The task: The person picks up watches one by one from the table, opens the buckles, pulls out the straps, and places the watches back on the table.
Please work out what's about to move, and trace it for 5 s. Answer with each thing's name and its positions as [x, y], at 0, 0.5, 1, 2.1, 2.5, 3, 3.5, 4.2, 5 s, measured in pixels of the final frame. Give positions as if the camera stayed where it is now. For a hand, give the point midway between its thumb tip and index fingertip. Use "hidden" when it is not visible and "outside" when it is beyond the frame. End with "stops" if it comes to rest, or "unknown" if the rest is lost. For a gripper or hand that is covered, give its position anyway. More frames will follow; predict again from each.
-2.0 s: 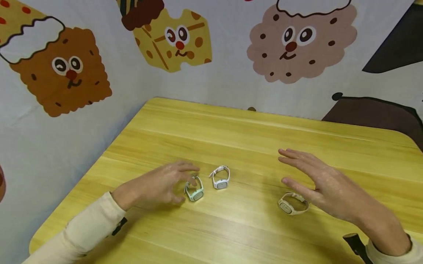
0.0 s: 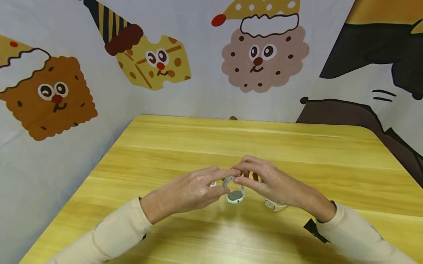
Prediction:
mint green watch: [234, 191] [234, 179] [231, 168] [232, 167] [221, 160] [223, 159] [229, 166] [230, 171] [229, 178]
left hand: [227, 193] [231, 174] [230, 168] [232, 169] [220, 163] [222, 164] [224, 162] [232, 170] [230, 175]
right hand: [235, 180] [240, 176] [240, 169] [236, 169] [248, 158] [240, 162] [236, 165] [235, 173] [231, 172]

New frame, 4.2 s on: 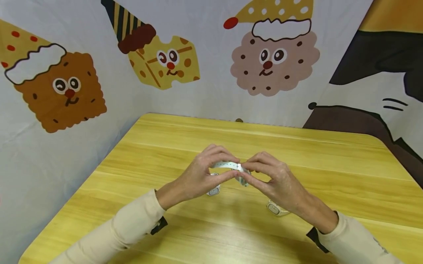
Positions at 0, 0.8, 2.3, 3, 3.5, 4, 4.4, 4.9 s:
left hand: [240, 171] [237, 176] [233, 162] [233, 169] [232, 170] [233, 167] [231, 171] [236, 175]
right hand: [243, 174] [239, 173] [243, 164] [236, 173] stops

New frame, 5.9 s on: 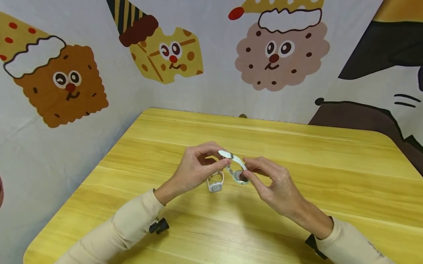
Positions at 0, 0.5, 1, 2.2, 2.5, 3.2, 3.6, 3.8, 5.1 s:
mint green watch: [237, 169] [238, 170] [237, 170] [234, 168] [233, 168] [232, 171] [229, 169] stops
left hand: [230, 162] [230, 162] [226, 160] [219, 150] [219, 147] [224, 153] [229, 154] [227, 152] [225, 167]
right hand: [244, 170] [247, 175] [250, 175] [244, 164] [242, 164] [238, 169] [233, 171] stops

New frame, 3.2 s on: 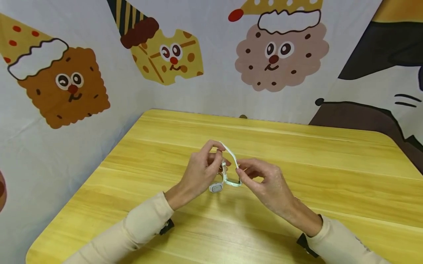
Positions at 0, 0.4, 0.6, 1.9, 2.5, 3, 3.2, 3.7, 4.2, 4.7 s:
mint green watch: [232, 171] [229, 169] [228, 167] [226, 167] [219, 164] [210, 165] [206, 165] [196, 173] [193, 177] [193, 179]
left hand: [224, 153] [229, 154] [227, 152] [225, 167] [217, 164] [208, 164] [204, 165] [195, 171] [192, 174] [191, 175]
right hand: [238, 169] [233, 171] [233, 173] [234, 173] [239, 174] [248, 166] [250, 164] [247, 172] stops

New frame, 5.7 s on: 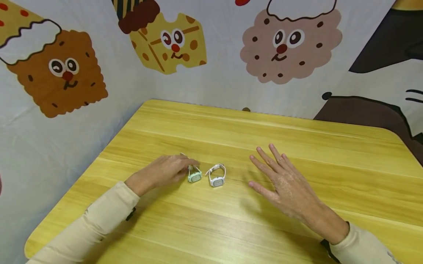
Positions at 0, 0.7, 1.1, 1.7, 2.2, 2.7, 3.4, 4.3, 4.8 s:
mint green watch: [194, 173] [186, 159] stops
white watch: [217, 176] [217, 176] [217, 176] [222, 176] [227, 172] [232, 172] [235, 178] stops
left hand: [193, 168] [203, 163] [216, 179] [219, 182] [221, 179] [226, 181] [230, 183] [237, 172] [234, 176]
right hand: [252, 170] [256, 170] [254, 171] [253, 171] [253, 168] [248, 164] [246, 172] [244, 177] [244, 178]

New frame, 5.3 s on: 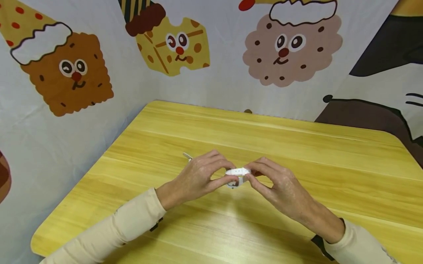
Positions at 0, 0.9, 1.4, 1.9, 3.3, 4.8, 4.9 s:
white watch: [237, 177] [238, 177] [238, 177] [239, 177] [269, 169] [251, 175] [251, 176]
left hand: [237, 178] [235, 178] [235, 178] [235, 178] [263, 172] [259, 177] [260, 178]
right hand: [247, 177] [248, 177] [247, 177] [248, 176] [278, 168] [266, 179] [266, 180]

